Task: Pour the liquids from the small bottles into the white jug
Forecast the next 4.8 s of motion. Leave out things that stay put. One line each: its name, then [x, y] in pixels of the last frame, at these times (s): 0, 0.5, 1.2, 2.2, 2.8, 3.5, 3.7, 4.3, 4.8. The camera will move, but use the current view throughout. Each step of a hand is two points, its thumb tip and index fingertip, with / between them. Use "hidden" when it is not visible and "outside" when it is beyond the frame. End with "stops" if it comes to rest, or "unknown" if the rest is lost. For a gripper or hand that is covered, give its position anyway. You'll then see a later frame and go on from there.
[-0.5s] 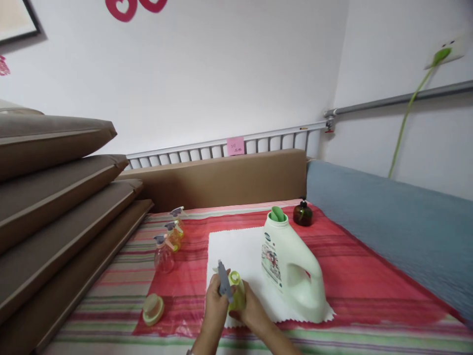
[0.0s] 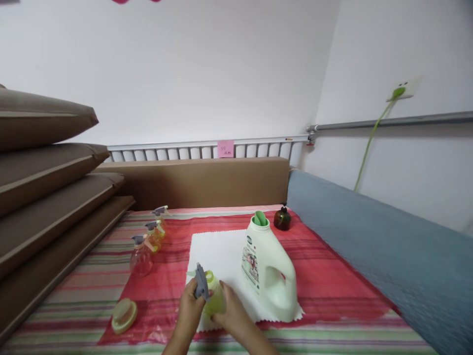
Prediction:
yellow-green translucent spray bottle: [214, 295] [212, 299] [213, 301] [215, 306] [217, 307] stops
grey spray head with pale green trigger: [201, 281] [201, 285] [203, 286] [208, 287] [210, 287] stops
large white jug with green spout: [267, 268] [264, 271] [269, 323] [275, 306] [281, 301] [285, 300] stops
left hand: [211, 290]/[208, 275] [211, 293]/[208, 286] [213, 294]/[209, 292] [217, 296]/[210, 299] [220, 300]/[211, 300] stops
right hand: [215, 318]/[215, 283] [275, 275]/[280, 278] [275, 283]/[296, 306] [259, 280]/[277, 288] [258, 277]/[271, 281] [259, 275]/[273, 279] [259, 275]/[273, 278] [257, 274]/[274, 277] [258, 273]/[274, 274]

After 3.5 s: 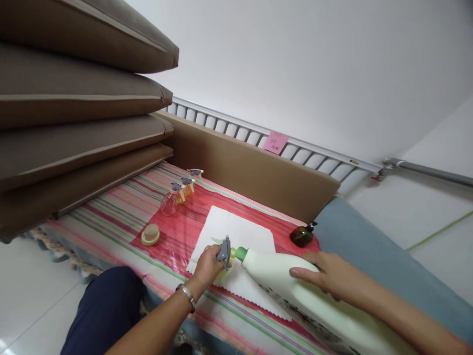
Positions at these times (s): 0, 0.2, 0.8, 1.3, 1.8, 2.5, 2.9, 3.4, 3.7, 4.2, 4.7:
large white jug with green spout: [316, 299] [317, 300] [319, 300] [320, 300] [322, 301] [323, 302] [323, 302] [325, 303] stops

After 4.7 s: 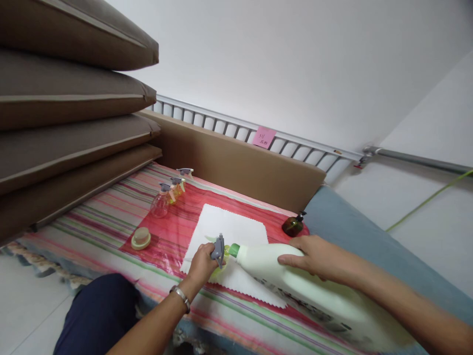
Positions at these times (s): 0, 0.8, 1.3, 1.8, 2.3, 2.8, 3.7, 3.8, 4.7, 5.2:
yellow-green translucent spray bottle: [219, 267] [219, 268] [215, 259] [220, 259] [225, 258] [225, 258] [225, 258] [225, 258] [214, 254] [224, 265]
grey spray head with pale green trigger: [218, 249] [218, 250] [208, 241] [208, 239] [207, 237] [222, 193] [224, 229] [217, 229] [204, 224] [199, 205]
large white jug with green spout: [312, 289] [314, 291] [287, 288] [279, 254] stops
left hand: [223, 262]/[216, 260] [223, 261]/[216, 260] [218, 253]/[215, 242] unknown
right hand: [280, 256]/[289, 262] [281, 259]/[290, 264] [301, 260]/[309, 280] [305, 258]/[298, 269] [303, 262]/[294, 272] [336, 283]/[321, 278] [291, 294]/[280, 292] [261, 295]/[254, 296] unknown

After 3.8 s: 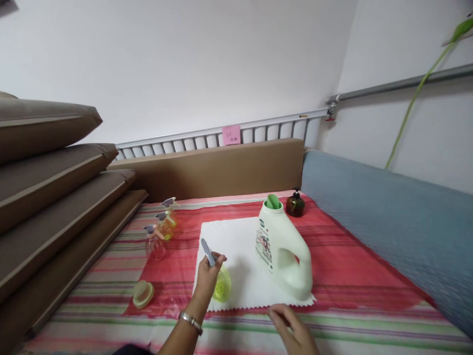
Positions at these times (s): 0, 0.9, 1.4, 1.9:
yellow-green translucent spray bottle: [221, 283] [207, 284] [193, 306] [202, 329]
grey spray head with pale green trigger: [208, 252] [189, 255] [143, 254] [149, 260]
left hand: [224, 256]/[223, 258] [209, 260]/[205, 264] [167, 257]/[174, 264] [175, 271]/[179, 281]

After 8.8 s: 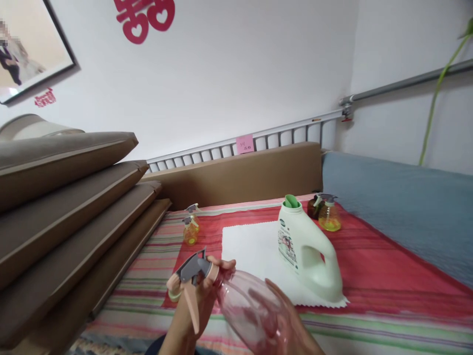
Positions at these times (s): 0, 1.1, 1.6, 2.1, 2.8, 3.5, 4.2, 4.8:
large white jug with green spout: [306, 251] [306, 251] [306, 251] [306, 251] [300, 248] [318, 295] [323, 285] [328, 279]
pink translucent spray bottle: [251, 311] [259, 309] [253, 288] [252, 281] [250, 283] [251, 285] stops
grey spray head with pink trigger: [194, 269] [217, 297] [229, 279] [235, 275] [237, 275] [238, 278] stops
left hand: [211, 271]/[216, 261] [236, 290]/[237, 281] [242, 279]/[239, 267] [249, 272]/[245, 262] [249, 274]/[247, 265] [248, 277]/[246, 267] stops
right hand: [288, 309]/[260, 279] [274, 328]/[270, 291] unknown

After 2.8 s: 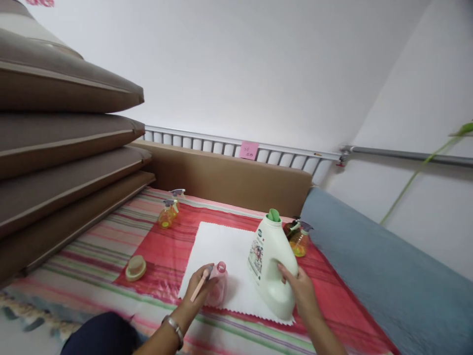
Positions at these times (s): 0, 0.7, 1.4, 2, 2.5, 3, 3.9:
large white jug with green spout: [271, 264] [282, 314] [289, 306] [296, 302] [297, 297] stops
right hand: [278, 263]/[284, 271] [289, 279]/[306, 306] [274, 281]/[290, 292] [271, 274]/[285, 281] [267, 270]/[282, 277] stops

